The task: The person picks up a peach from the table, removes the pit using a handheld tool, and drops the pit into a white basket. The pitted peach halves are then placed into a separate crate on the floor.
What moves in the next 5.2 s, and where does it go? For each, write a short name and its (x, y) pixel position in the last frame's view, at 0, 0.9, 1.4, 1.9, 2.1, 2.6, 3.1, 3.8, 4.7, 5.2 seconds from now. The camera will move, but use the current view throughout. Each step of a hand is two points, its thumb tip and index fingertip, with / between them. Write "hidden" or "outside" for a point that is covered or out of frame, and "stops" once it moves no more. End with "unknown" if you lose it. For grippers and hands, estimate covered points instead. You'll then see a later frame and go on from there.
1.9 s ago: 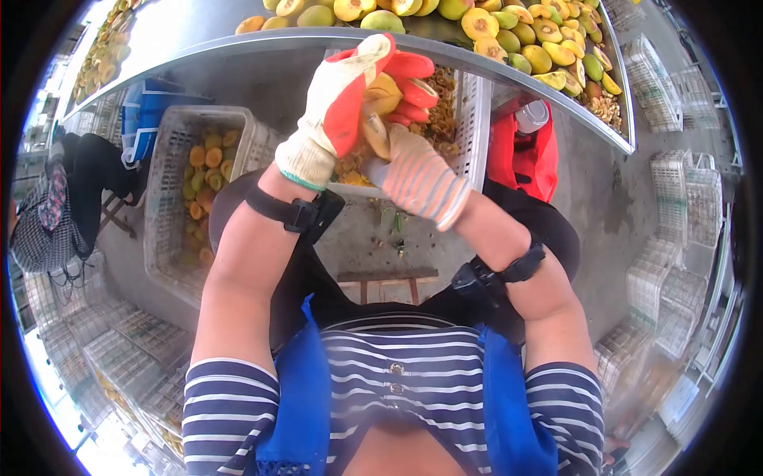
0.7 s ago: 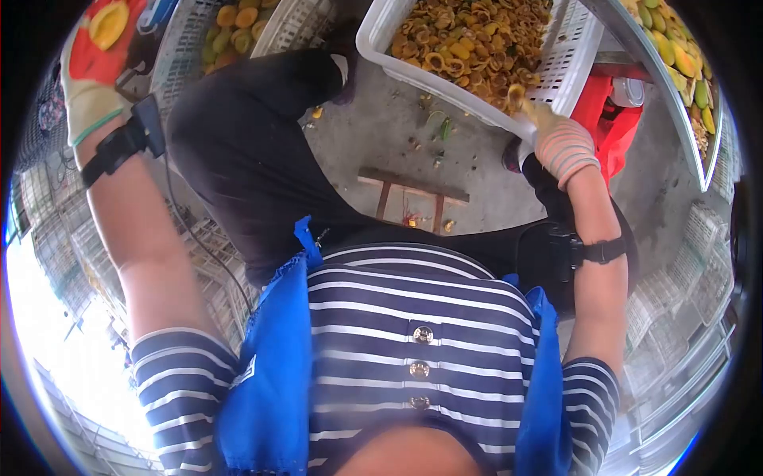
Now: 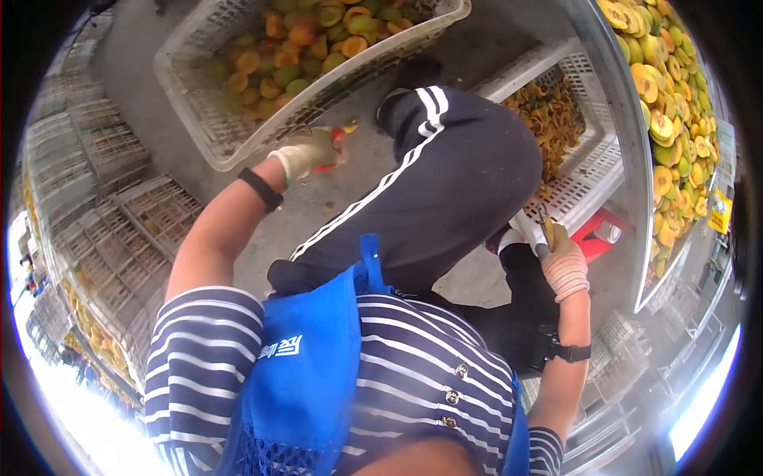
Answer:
wooden-handled pitting tool: (547, 226) (682, 91) (670, 83) (660, 77) (661, 79) (661, 79) hidden hidden hidden hidden
left hand: (341, 153)/(338, 144) (357, 136)/(353, 135) (351, 138)/(347, 140) (350, 147)/(346, 147) (355, 145)/(354, 147) (353, 134)/(349, 137) (274, 157)/(273, 159) (291, 151)/(294, 159) (332, 142)/(329, 141) (347, 141)/(345, 139)
right hand: (540, 247)/(553, 228) (661, 92)/(681, 95) (639, 81)/(660, 82) (639, 76)/(658, 85) (643, 79)/(662, 90) (642, 80)/(661, 89) (650, 89)/(664, 93) (647, 81)/(660, 78) (651, 92)/(664, 98) (656, 95)/(668, 99)

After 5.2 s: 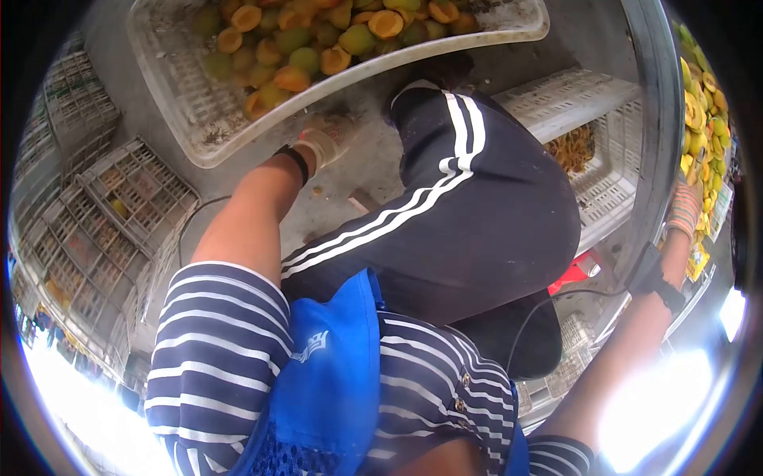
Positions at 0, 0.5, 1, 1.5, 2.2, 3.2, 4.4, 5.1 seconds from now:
wooden-handled pitting tool: hidden hidden hidden hidden (692, 171) (716, 260) (638, 272) (635, 282)
yellow peach half: hidden hidden hidden hidden hidden (703, 234) (664, 318) (660, 304)
left hand: (349, 124)/(346, 119) (353, 137)/(342, 131) (328, 138)/(325, 130) (340, 137)/(338, 123) (349, 129)/(343, 128) outside (694, 320)/(683, 307) (694, 309)/(682, 293)
right hand: (680, 174)/(687, 180) (678, 176)/(686, 179) (681, 170)/(685, 177) (677, 176)/(683, 183) (675, 173)/(686, 178) (700, 244)/(708, 244) (620, 289)/(624, 283) (618, 295)/(626, 272)

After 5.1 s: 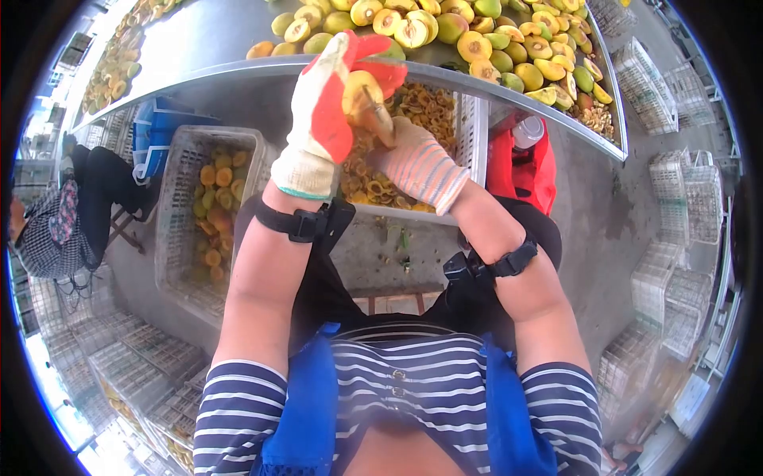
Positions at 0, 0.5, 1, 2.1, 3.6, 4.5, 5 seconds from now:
wooden-handled pitting tool: (378, 121) (383, 129) (375, 140) (382, 155) (377, 141) (429, 155) hidden
yellow peach half: (361, 95) (365, 106) (362, 125) (387, 138) (388, 119) (170, 175) hidden
left hand: (344, 39)/(377, 47) (358, 53)/(399, 71) (375, 78)/(390, 100) (401, 106)/(410, 126) (403, 72)/(425, 88) (159, 121)/(165, 117) (292, 71)/(312, 63)
right hand: (364, 154)/(365, 134) (410, 143)/(413, 133) (399, 154)/(402, 147) (395, 165)/(394, 147) (354, 173)/(361, 179) (427, 171)/(430, 156) (367, 55)/(383, 52)

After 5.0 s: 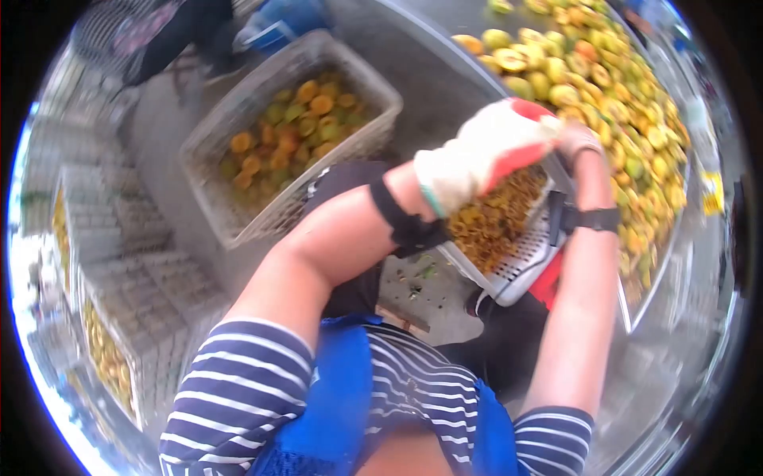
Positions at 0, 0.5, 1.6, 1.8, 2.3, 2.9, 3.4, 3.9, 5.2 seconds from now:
wooden-handled pitting tool: hidden hidden (562, 209) (559, 202) (546, 196) (555, 210) (531, 201) (532, 214) (554, 226)
yellow-green peach half: hidden (555, 160) (568, 184) (576, 186) (575, 192) (580, 201) (574, 202) (566, 214) (567, 203)
left hand: (555, 136)/(555, 134) (547, 98)/(566, 114) (589, 155)/(592, 157) (594, 147)/(605, 158) (594, 153)/(599, 169) (615, 177)/(616, 182) (601, 181)/(603, 185) (600, 203)/(593, 219) (600, 162)/(601, 192)
right hand: (549, 135)/(556, 141) (570, 173)/(568, 149) (544, 212)/(558, 203) (531, 215)/(550, 201) (527, 197)/(534, 194) (532, 230)/(526, 223) (504, 213)/(508, 193) (507, 235)/(499, 227) (521, 246)/(516, 240)

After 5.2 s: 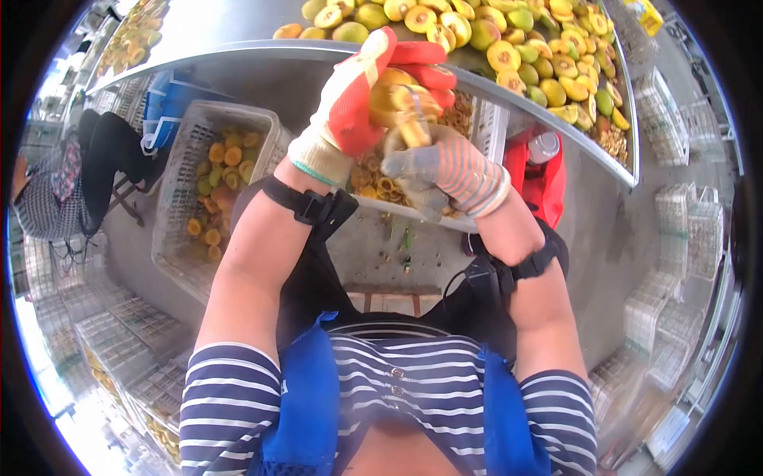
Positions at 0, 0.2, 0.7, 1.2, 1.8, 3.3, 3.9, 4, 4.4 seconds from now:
wooden-handled pitting tool: (411, 126) (419, 140) (398, 168) (408, 184) (410, 184) (437, 61) (418, 90) (399, 89) (417, 95)
yellow-green peach half: (392, 95) (315, 73) hidden hidden hidden hidden hidden hidden hidden
left hand: (380, 31)/(433, 54) (284, 23)/(342, 20) (181, 231)/(184, 233) (193, 206)/(189, 202) (191, 239)/(190, 232) (382, 10)/(425, 19) (390, 41)/(423, 35) (373, 48)/(406, 40) (328, 32)/(358, 26)
right hand: (380, 170)/(385, 167) (411, 159)/(419, 141) (399, 191)/(396, 175) (407, 206)/(397, 198) (410, 204)/(396, 204) (404, 79)/(407, 58) (413, 88)/(425, 101) (391, 93)/(397, 90) (391, 122)/(403, 86)

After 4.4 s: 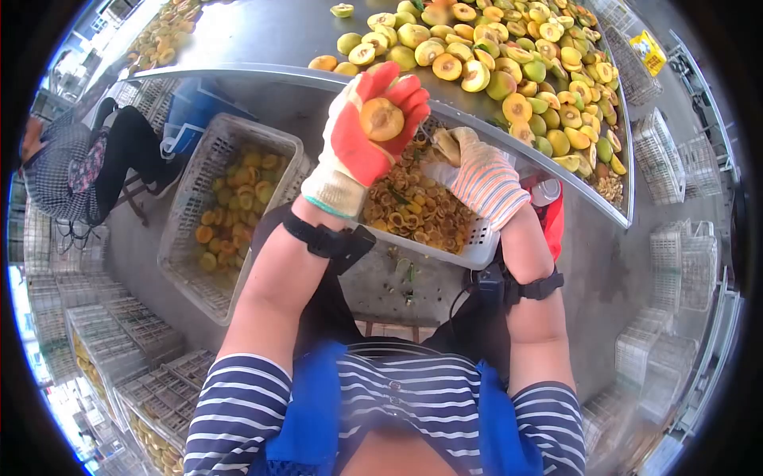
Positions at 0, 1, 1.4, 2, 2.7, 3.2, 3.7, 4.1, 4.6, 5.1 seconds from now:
wooden-handled pitting tool: (446, 145) (416, 153) (413, 156) (405, 159) (402, 170) (412, 179) (437, 170) (419, 151) (495, 83) (517, 68)
orange peach half: (381, 119) (406, 142) (417, 139) (406, 137) (404, 142) (424, 155) (399, 131) hidden hidden hidden
left hand: (381, 80)/(403, 76) (420, 106)/(434, 124) (433, 104)/(445, 112) (435, 132)/(446, 113) (442, 96)/(455, 126) (449, 132)/(464, 146) (388, 72)/(430, 85) (396, 109)/(420, 119) (307, 85)/(301, 74) (371, 64)/(386, 61)
right hand: (422, 167)/(435, 136) (425, 185)/(425, 159) (413, 173)/(423, 162) (390, 185)/(386, 185) (391, 200)/(401, 195) (405, 217)/(390, 205) (426, 216)/(425, 203) (399, 170)/(415, 155) (471, 97)/(498, 93) (491, 83)/(501, 85)

